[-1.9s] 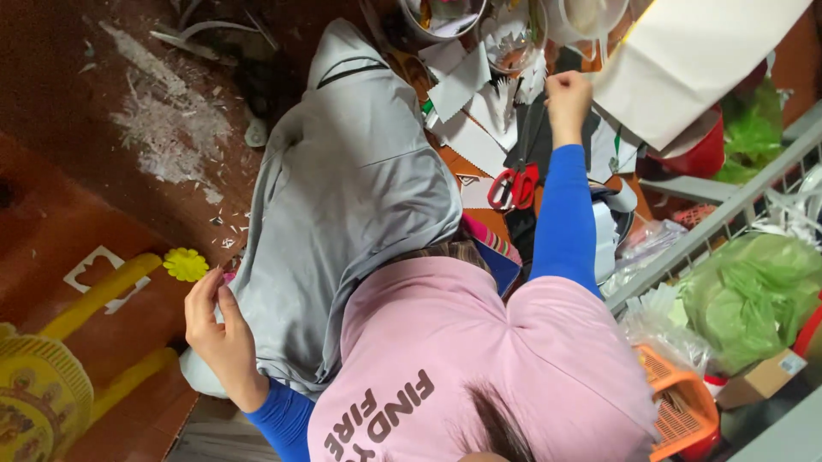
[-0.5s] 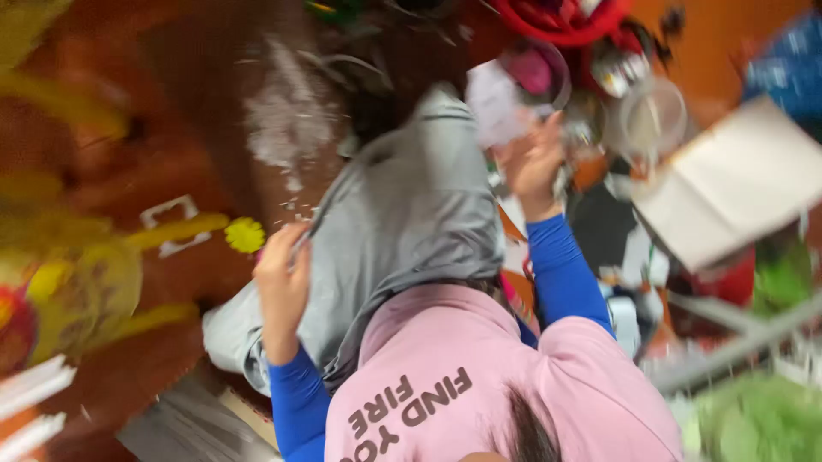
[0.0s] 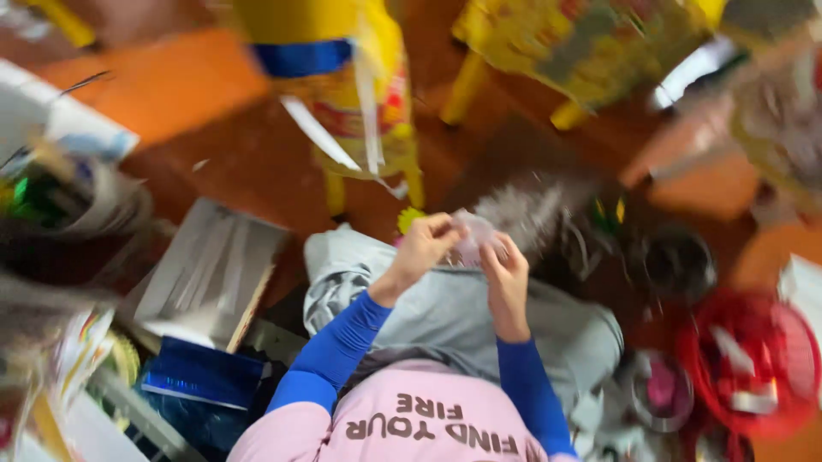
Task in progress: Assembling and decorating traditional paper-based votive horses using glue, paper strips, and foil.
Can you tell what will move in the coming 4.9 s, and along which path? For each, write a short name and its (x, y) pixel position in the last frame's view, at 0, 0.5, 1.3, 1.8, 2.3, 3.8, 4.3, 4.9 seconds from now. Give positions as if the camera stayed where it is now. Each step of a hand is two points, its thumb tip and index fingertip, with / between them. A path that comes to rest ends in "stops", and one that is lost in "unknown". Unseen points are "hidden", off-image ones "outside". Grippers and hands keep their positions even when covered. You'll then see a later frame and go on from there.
white fringed paper face cutout: (474, 237) (450, 263) (448, 263) (467, 252) (456, 253) (445, 250) (372, 203) (292, 76)
white fringed paper piece: hidden hidden hidden (284, 246) (284, 266) hidden hidden hidden
left hand: (463, 233)/(465, 236) (443, 250)/(445, 251) (442, 253)/(443, 248) (276, 243)/(269, 231) (271, 258)/(264, 247) (267, 264)/(250, 250) (377, 242)/(371, 211) (288, 167)/(236, 107)
right hand: (484, 249)/(488, 233) (462, 262)/(466, 246) (457, 264)/(454, 260) (476, 255)/(477, 251) (463, 260)/(463, 245) (455, 255)/(451, 250) (376, 249)/(370, 216) (299, 10)/outside

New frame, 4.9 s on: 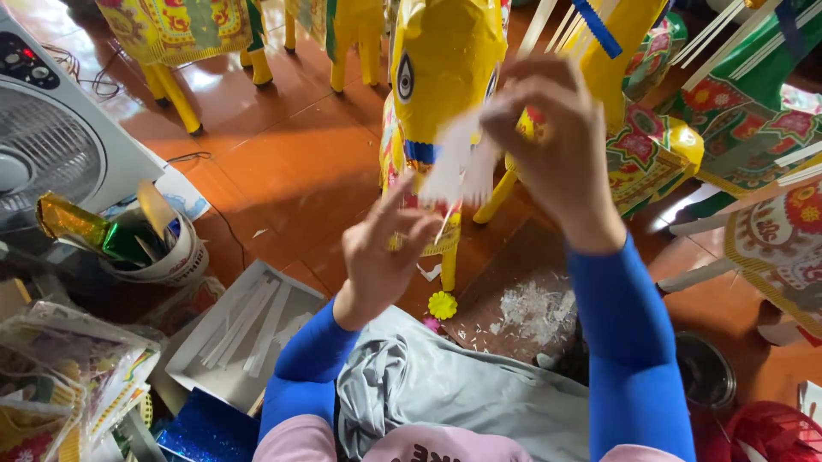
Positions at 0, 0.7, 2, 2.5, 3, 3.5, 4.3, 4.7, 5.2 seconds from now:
white fringed paper face cutout: (462, 160) (452, 80) (455, 86) (455, 84) (447, 82) (443, 95) stops
left hand: (432, 220)/(411, 174) (449, 115)/(391, 29) (421, 164)/(427, 118) (414, 157)/(425, 121) (418, 57)/(408, 9) (407, 67)/(387, 17) (401, 139)/(368, 87) (344, 235)/(336, 229) (396, 285)/(399, 291)
right hand: (484, 124)/(494, 113) (454, 49)/outside (478, 170)/(466, 142) (498, 142)/(489, 123) (467, 41)/outside (516, 56)/(544, 9) (493, 158)/(546, 112) (561, 298)/(566, 294) (548, 331)/(547, 328)

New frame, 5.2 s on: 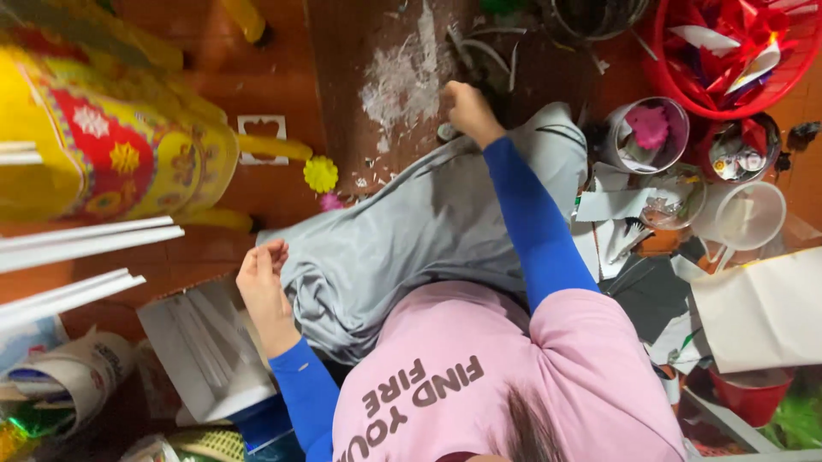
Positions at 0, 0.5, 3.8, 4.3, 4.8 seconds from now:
left hand: (264, 248)/(275, 246) (281, 259)/(287, 252) outside outside outside
right hand: (449, 105)/(447, 101) (509, 76)/(514, 75) unknown

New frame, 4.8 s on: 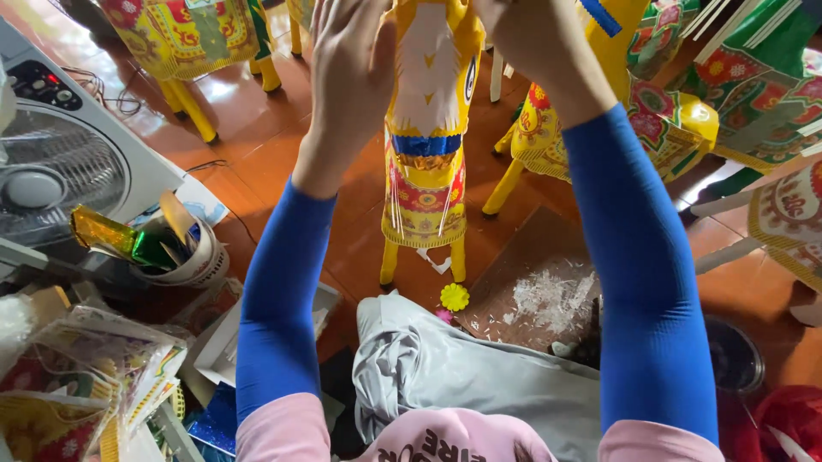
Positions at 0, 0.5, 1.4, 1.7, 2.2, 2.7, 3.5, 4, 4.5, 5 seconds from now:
small blue stapler: hidden outside (462, 16) (448, 17) (542, 46) (605, 244) hidden hidden hidden hidden
left hand: (389, 29)/outside (399, 18)/outside (379, 30)/(395, 8) (375, 29)/(393, 14) (379, 43)/(383, 39) (462, 224)/(467, 218) unknown

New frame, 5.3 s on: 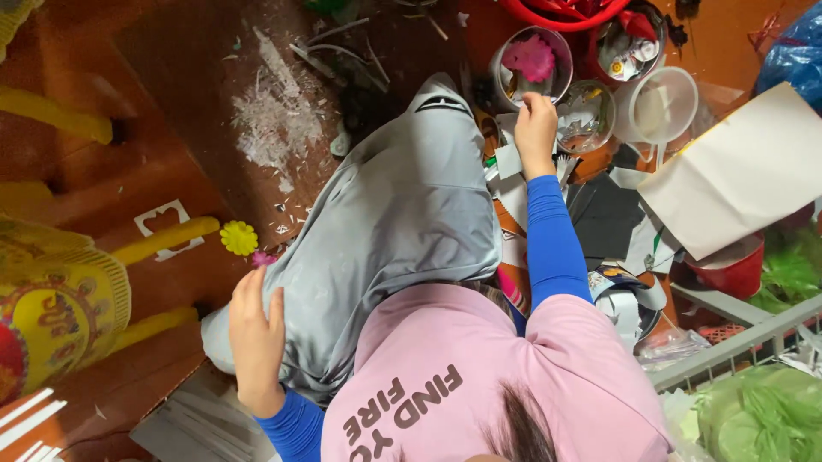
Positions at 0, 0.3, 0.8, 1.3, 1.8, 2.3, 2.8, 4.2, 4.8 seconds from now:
left hand: (277, 290)/(260, 269) (296, 279)/(280, 253) (359, 241)/(362, 224) (465, 172)/(469, 154) (462, 174)/(470, 154) (461, 174)/(471, 152) (462, 172)/(472, 150) (458, 178)/(467, 157) (434, 190)/(434, 169)
right hand: (524, 104)/(523, 93) (538, 62)/(542, 44) outside outside outside outside unknown

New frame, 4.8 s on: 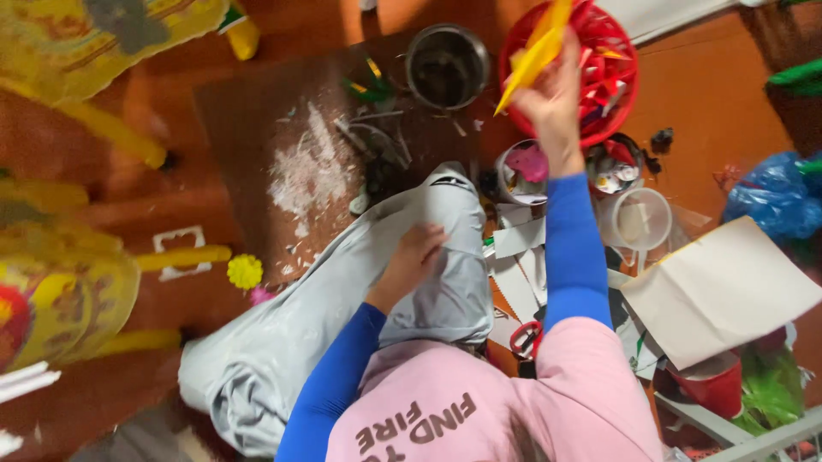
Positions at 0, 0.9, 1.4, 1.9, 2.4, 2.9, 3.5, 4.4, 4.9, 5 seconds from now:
yellow paper horse ears: (537, 54) (294, 253) (298, 245) (293, 248) (296, 247) (290, 252) (299, 262) (259, 262) (249, 272) (247, 275)
wooden glue stick: (456, 124) (456, 124) (456, 124) (456, 124) (456, 124) (456, 124) (453, 85) (319, 263) (311, 278) (314, 281)
left hand: (438, 249)/(442, 230) (300, 286)/(260, 262) (307, 287)/(291, 268) (305, 282)/(290, 263) (313, 279)/(307, 260) (327, 276)/(313, 269) (324, 282)/(318, 278) (283, 275)/(296, 274) (266, 288)/(282, 280) (261, 293)/(277, 283)
right hand: (519, 94)/(571, 34) (327, 253)/(316, 244) (319, 265)/(313, 245) (328, 256)/(321, 239) (324, 267)/(315, 253) (365, 219)/(352, 201) (490, 113)/(484, 108) (394, 255)/(382, 249) (381, 263)/(371, 256) (383, 263)/(372, 256)

